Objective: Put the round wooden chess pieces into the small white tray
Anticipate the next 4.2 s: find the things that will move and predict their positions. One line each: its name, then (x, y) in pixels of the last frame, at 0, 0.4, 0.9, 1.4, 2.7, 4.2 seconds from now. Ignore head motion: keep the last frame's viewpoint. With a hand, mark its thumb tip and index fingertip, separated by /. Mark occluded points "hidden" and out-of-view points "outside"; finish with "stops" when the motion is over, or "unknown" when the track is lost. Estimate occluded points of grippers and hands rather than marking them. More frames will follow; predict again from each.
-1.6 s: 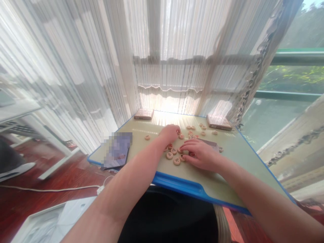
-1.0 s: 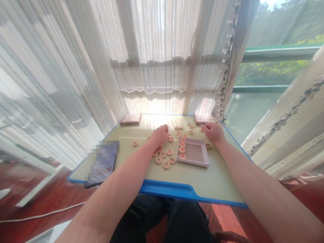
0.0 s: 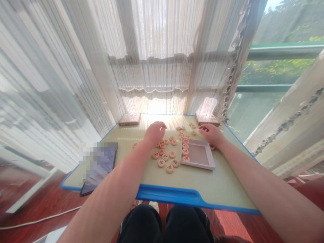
round wooden chess piece with red character: (172, 155) (172, 155) (172, 155) (172, 155) (173, 154) (183, 138)
left hand: (163, 130)/(167, 129) (172, 138)/(174, 136) (178, 143)/(176, 142) (166, 134)/(169, 135) (175, 155)/(175, 151) (184, 142)/(184, 137)
right hand: (200, 130)/(199, 130) (200, 130)/(199, 130) (199, 131)/(198, 131) (201, 129)/(200, 129) (199, 130)/(198, 131) (187, 140)/(183, 137)

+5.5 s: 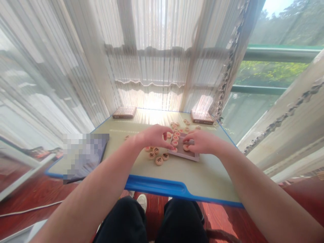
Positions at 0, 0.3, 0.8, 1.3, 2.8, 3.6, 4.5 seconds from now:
round wooden chess piece with red character: (186, 147) (180, 145) (181, 144) (182, 144) (182, 137) (185, 138) (181, 135)
left hand: (173, 149)/(172, 135) (173, 152)/(172, 137) (175, 152)/(173, 140) (175, 152)/(172, 141) (176, 148)/(173, 147) (168, 139)/(173, 141) (171, 140)/(176, 145)
right hand: (188, 146)/(185, 146) (184, 149)/(185, 148) (184, 147)/(182, 146) (182, 146)/(188, 148) (182, 140)/(182, 140) (184, 140)/(185, 139) (179, 137)/(180, 136)

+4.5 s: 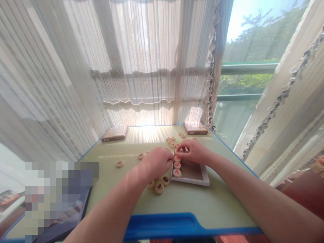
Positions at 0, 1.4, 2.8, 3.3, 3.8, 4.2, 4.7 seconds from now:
round wooden chess piece with red character: (179, 152) (178, 158) stops
round wooden chess piece with red character: (177, 173) (177, 173) (177, 173) (177, 173) (177, 173) (177, 173) (184, 171)
left hand: (170, 160)/(175, 165) (170, 157)/(177, 160) (175, 158)/(176, 160) (173, 155)/(172, 157) (172, 155)/(176, 154) (170, 155)/(175, 153) (172, 158)/(178, 162)
right hand: (177, 154)/(178, 153) (179, 156)/(177, 159) (177, 152)/(179, 151) (176, 154)/(178, 153) (183, 158)/(181, 156) (182, 160)/(179, 158) (187, 173)/(185, 169)

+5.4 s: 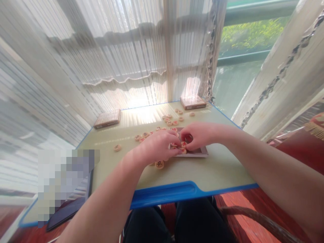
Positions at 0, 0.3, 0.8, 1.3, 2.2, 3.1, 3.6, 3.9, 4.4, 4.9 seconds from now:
small white tray: (190, 146) (190, 146) (190, 149) (187, 149) stops
round wooden chess piece with red character: (184, 144) (185, 147) (180, 149) (176, 147) (175, 147) (181, 144) (174, 136) (173, 140) stops
left hand: (181, 152)/(182, 150) (183, 152)/(181, 151) (179, 150)/(177, 149) (175, 148)/(180, 149) (171, 146)/(174, 149) (171, 147)/(171, 147) (171, 147)/(168, 145) (170, 148)/(165, 145) (169, 150)/(165, 146) (169, 147)/(166, 142)
right hand: (185, 150)/(188, 145) (187, 152)/(189, 146) (182, 153)/(185, 147) (179, 151)/(184, 146) (178, 150)/(183, 147) (181, 146)/(187, 144) (173, 143)/(176, 139) (173, 144)/(174, 139) (177, 144)/(173, 142) (178, 145)/(173, 145)

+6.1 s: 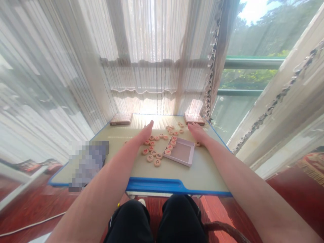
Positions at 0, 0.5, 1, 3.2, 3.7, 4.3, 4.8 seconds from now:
right hand: (189, 128)/(186, 126) (188, 128)/(186, 126) (189, 127)/(185, 128) (196, 130)/(203, 134) (181, 132)/(185, 134) (177, 128)/(172, 128) (176, 135)/(173, 137)

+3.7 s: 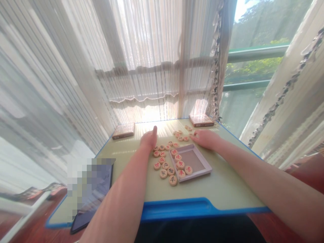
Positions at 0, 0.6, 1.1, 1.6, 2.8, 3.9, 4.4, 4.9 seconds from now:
round wooden chess piece with red character: (188, 169) (188, 169) (188, 169) (188, 169) (188, 169) (188, 169) (186, 161) (184, 173)
left hand: (156, 126)/(159, 137) (160, 129)/(159, 138) (159, 129)/(159, 138) (159, 129)/(158, 137) (160, 129)/(158, 137) (161, 129)/(158, 136) stops
right hand: (191, 137)/(195, 138) (187, 133)/(181, 134) (188, 141)/(185, 144) (184, 157)/(180, 155) (186, 164)/(188, 167) (188, 170)/(193, 168) (189, 164)/(190, 163) (187, 180)/(189, 172)

